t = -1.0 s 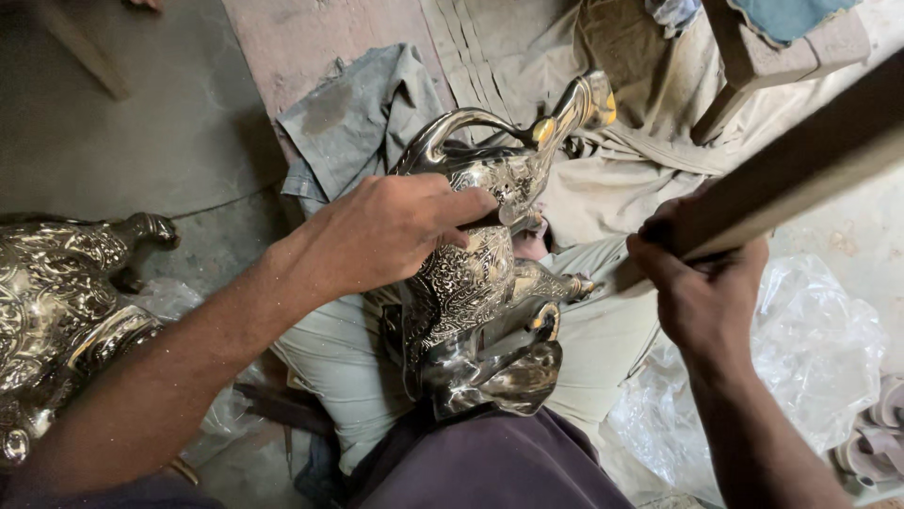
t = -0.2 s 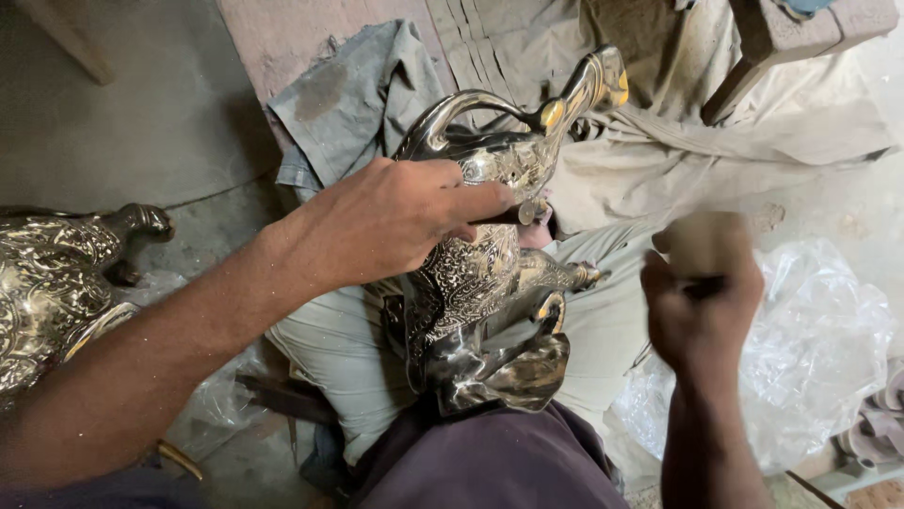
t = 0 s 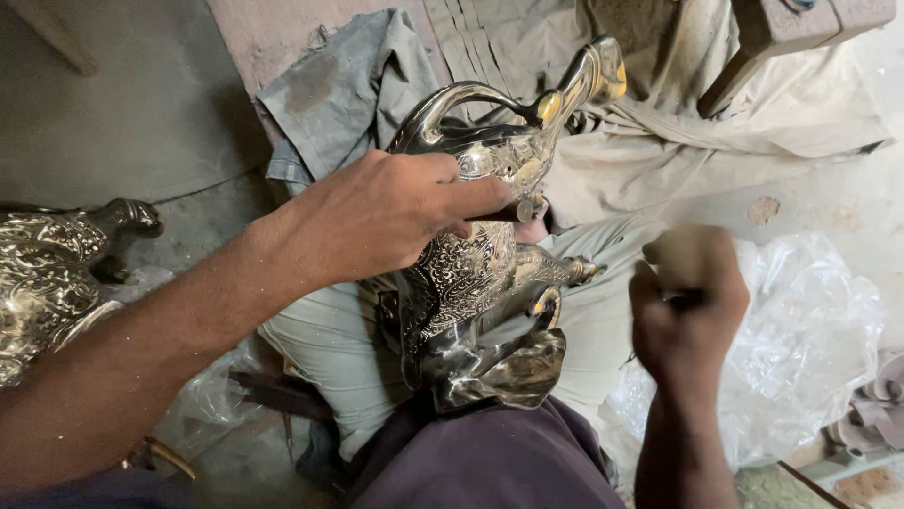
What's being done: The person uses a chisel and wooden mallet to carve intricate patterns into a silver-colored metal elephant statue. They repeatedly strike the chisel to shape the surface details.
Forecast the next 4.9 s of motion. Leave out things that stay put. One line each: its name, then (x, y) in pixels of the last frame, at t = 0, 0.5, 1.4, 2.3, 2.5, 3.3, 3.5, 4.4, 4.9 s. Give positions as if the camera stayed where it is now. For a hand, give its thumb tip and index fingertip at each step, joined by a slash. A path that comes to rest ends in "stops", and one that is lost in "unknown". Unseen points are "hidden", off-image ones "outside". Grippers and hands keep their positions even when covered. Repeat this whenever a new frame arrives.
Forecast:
wooden mallet stick: (688, 257) (653, 241) (658, 230) (660, 248) (659, 252) (647, 249) (766, 250) (748, 156) (685, 142)
metal chisel: (506, 211) (510, 211) (500, 194) (501, 205) (502, 210) (508, 209) (517, 206) (463, 144) (472, 153)
left hand: (475, 229)/(518, 191) (483, 225)/(515, 192) (474, 214)/(507, 170) (465, 218)/(503, 187) (473, 221)/(509, 188) (477, 213)/(517, 196) (454, 194)/(525, 192) (463, 186)/(472, 127) (469, 197)/(475, 139)
right hand: (646, 268)/(675, 236) (670, 283)/(680, 246) (675, 225)/(699, 213) (671, 251)/(692, 235) (663, 256)/(689, 233) (677, 255)/(687, 241) (671, 263)/(685, 243) (758, 167)/(787, 123) (728, 151)/(751, 117)

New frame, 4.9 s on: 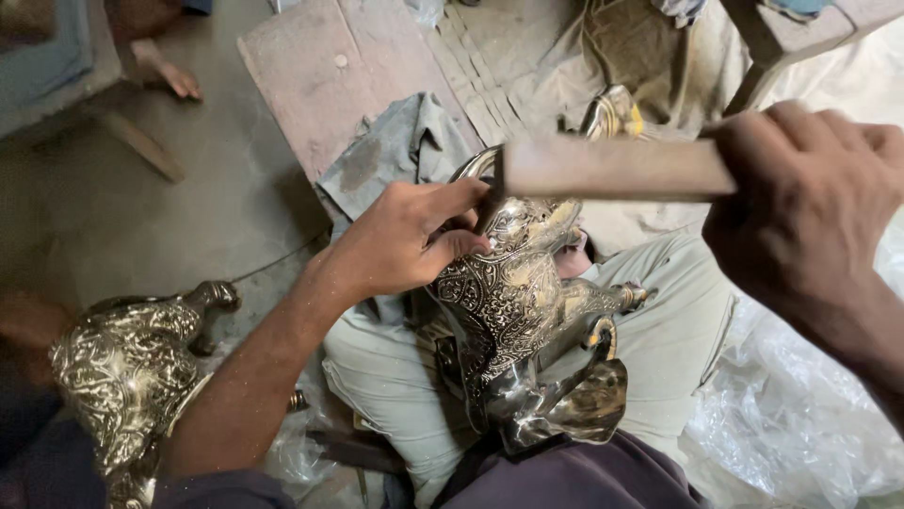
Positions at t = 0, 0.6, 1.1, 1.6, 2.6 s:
wooden mallet stick: (678, 170) (689, 173) (710, 159) (743, 146) (798, 182)
metal chisel: (487, 206) (486, 210) (491, 214) (496, 215) (391, 178)
left hand: (490, 244)/(488, 194) (487, 243)/(492, 202) (485, 241)/(499, 200) (462, 222)/(500, 201) (420, 222)/(401, 175)
right hand: (721, 172)/(733, 141) (717, 184)/(716, 153) (733, 197)/(724, 169) (728, 210)/(720, 182) (697, 319)/(724, 279)

